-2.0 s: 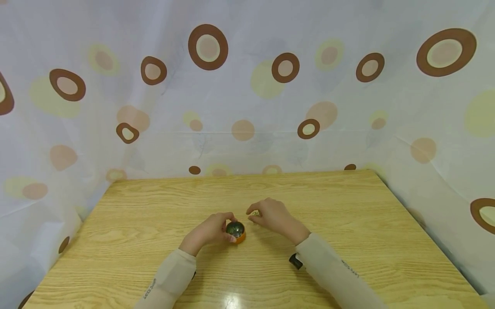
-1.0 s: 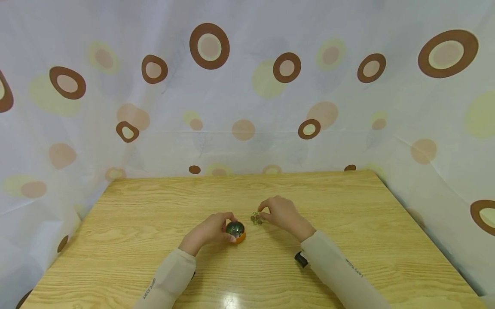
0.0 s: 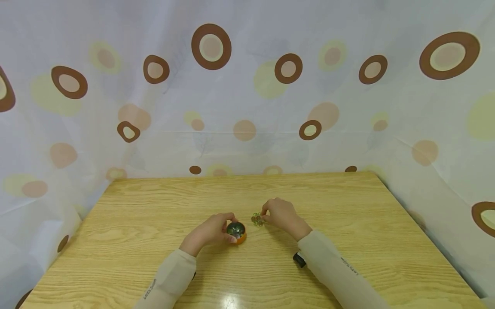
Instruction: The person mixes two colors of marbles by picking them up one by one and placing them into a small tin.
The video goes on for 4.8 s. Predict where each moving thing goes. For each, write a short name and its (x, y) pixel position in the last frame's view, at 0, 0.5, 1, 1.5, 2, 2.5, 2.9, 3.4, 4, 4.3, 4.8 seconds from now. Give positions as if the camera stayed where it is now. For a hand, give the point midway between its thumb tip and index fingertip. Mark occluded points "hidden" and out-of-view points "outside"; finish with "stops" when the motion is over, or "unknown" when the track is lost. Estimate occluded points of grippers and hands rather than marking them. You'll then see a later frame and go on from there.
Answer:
clear glass marble: (263, 216) (263, 216) (264, 217) (264, 217) (264, 216) (265, 214) (259, 212) (247, 214) (240, 225) (237, 227) hidden
right hand: (267, 215) (267, 215) (268, 216) (268, 216) (268, 216) (268, 213) (264, 211) (253, 214) (246, 223) (243, 226) (246, 221)

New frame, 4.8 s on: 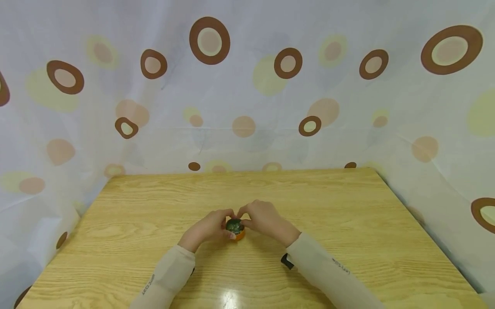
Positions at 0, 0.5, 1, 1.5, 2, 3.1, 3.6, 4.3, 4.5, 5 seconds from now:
clear glass marble: hidden hidden hidden (259, 216) (259, 216) (260, 219) (261, 219) (259, 213) (254, 212) (242, 220)
right hand: (245, 218) (254, 211) (261, 210) (263, 214) (264, 216) (264, 219) (265, 218) (264, 212) (259, 212) (247, 218)

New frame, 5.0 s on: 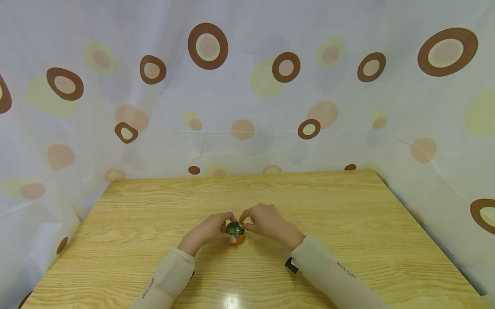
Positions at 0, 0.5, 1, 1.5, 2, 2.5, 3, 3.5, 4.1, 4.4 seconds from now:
greenish glass marble: hidden (284, 203) (284, 203) (284, 203) (284, 203) (284, 203) (297, 199) stops
right hand: (247, 222) (242, 226) (249, 217) (267, 204) (289, 193) (303, 190) (304, 193) (304, 194) (300, 193) (298, 192)

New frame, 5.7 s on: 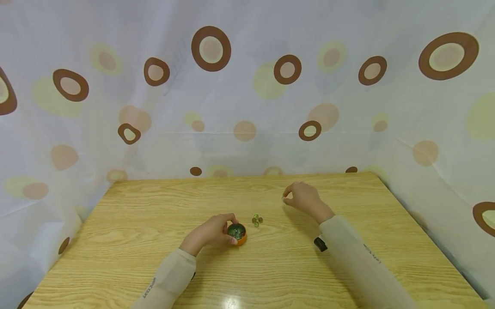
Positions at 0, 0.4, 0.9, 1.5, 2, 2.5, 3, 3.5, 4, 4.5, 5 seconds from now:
greenish glass marble: (283, 198) (279, 201) (273, 204) (264, 208) (257, 210) (252, 213) (247, 217) (241, 225) (240, 227) (240, 227) hidden
right hand: (287, 198) (283, 200) (277, 203) (268, 207) (262, 210) (258, 212) (252, 217) (247, 223) (245, 225) (246, 224) (251, 217)

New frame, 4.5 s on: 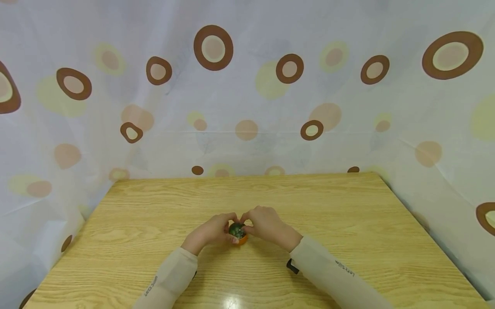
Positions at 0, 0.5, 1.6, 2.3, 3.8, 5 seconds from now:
right hand: (247, 223) (252, 216) (265, 211) (267, 215) (268, 219) (259, 217)

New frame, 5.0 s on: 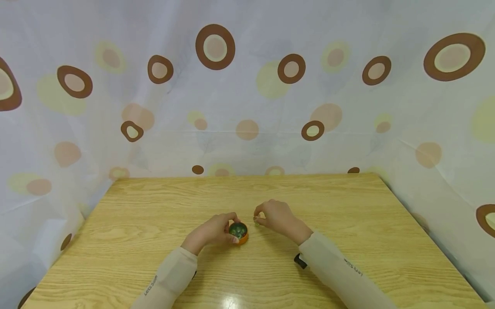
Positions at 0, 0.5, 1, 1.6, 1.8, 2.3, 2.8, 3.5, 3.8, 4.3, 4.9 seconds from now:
clear glass marble: (255, 218) (250, 221) (245, 226) (243, 227) (240, 227) (239, 227) hidden hidden hidden hidden hidden
right hand: (260, 217) (255, 219) (250, 224) (248, 226) (246, 226) (245, 226) (247, 223) (258, 214) (261, 213) stops

